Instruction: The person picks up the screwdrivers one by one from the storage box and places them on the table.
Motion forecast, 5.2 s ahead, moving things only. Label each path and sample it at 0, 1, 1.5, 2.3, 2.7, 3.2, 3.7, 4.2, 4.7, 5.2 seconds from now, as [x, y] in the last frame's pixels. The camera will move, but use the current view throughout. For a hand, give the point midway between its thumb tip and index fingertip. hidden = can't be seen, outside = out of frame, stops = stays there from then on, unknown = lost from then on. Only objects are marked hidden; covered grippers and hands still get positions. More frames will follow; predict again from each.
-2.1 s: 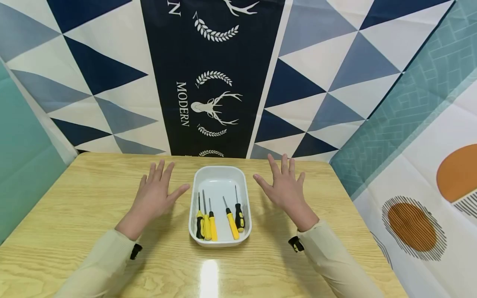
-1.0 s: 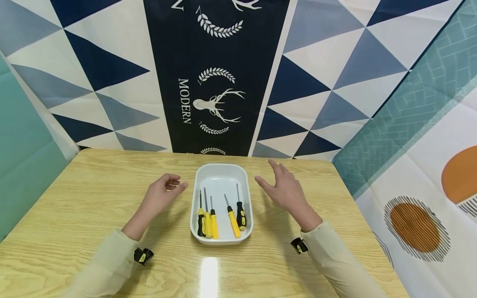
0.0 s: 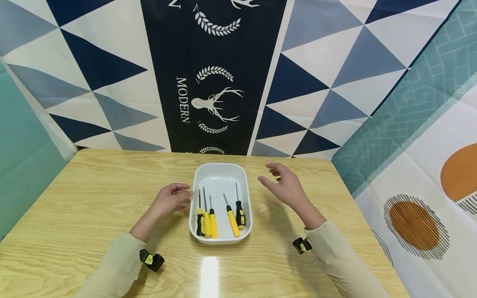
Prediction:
right hand: [271, 171] [269, 180] [268, 182] [262, 185] [256, 188] [253, 189] [248, 191] [243, 194] [239, 198] [231, 204]

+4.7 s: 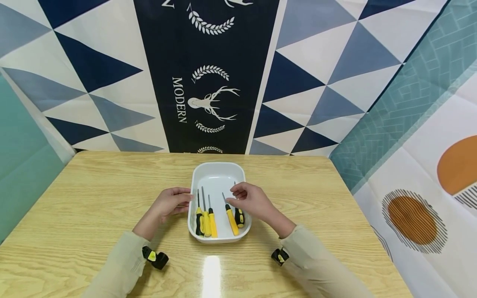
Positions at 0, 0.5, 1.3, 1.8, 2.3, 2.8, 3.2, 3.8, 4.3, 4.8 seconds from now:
right hand: [237, 197] [229, 203] [224, 206] [222, 206] [221, 210] [218, 213] [218, 214] stops

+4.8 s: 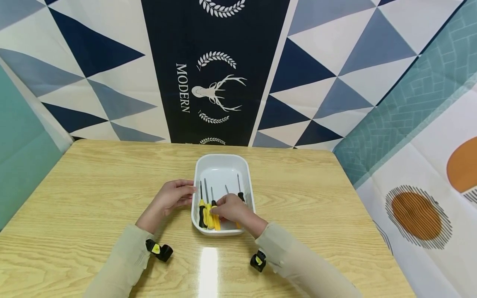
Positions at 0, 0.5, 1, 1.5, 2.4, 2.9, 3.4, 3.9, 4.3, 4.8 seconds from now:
yellow screwdriver with black collar: [214, 209] [214, 209] [214, 209] [214, 209] [214, 208] [214, 209] [215, 205] [217, 203] [218, 201] [220, 198]
right hand: [221, 210] [221, 211] [222, 211] [223, 211] [222, 212] [222, 211] [222, 207] [223, 204] [224, 203] [226, 200]

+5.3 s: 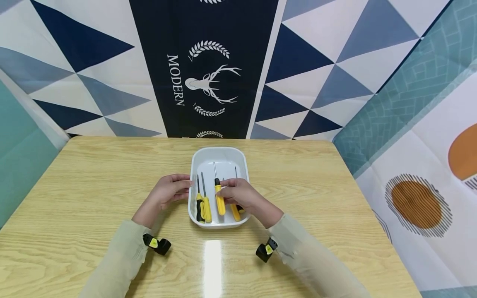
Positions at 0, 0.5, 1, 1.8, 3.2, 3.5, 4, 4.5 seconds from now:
yellow screwdriver with black collar: [218, 190] [222, 187] [228, 184] [239, 178] [256, 176] [259, 177] [263, 179] [266, 179]
right hand: [225, 190] [229, 187] [235, 185] [246, 180] [265, 176] [267, 177] [271, 178] [274, 179]

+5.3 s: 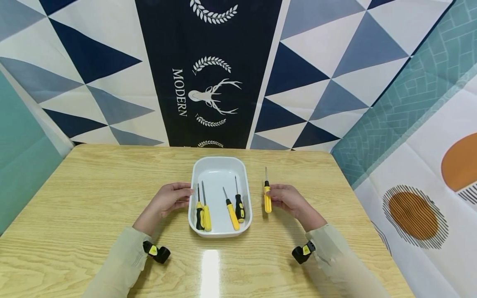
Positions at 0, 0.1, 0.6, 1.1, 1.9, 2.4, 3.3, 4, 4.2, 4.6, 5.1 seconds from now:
yellow screwdriver with black collar: [267, 190] [267, 190] [267, 192] [267, 194] [266, 195] [266, 195] [264, 196] [263, 196] [262, 197] stops
right hand: [274, 191] [275, 191] [274, 193] [273, 196] [274, 196] [273, 196] [272, 197] [270, 198] stops

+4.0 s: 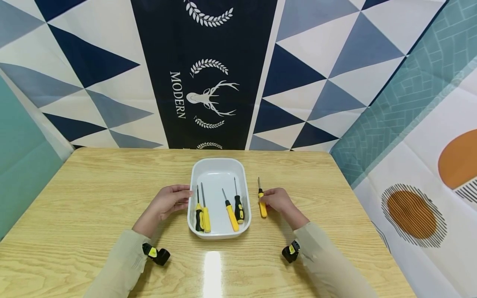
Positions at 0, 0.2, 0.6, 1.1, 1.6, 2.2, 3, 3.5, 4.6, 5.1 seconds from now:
right hand: [269, 198] [268, 198] [267, 200] [266, 200] [267, 200] [271, 195] [270, 187] [269, 187] [265, 185] [263, 185]

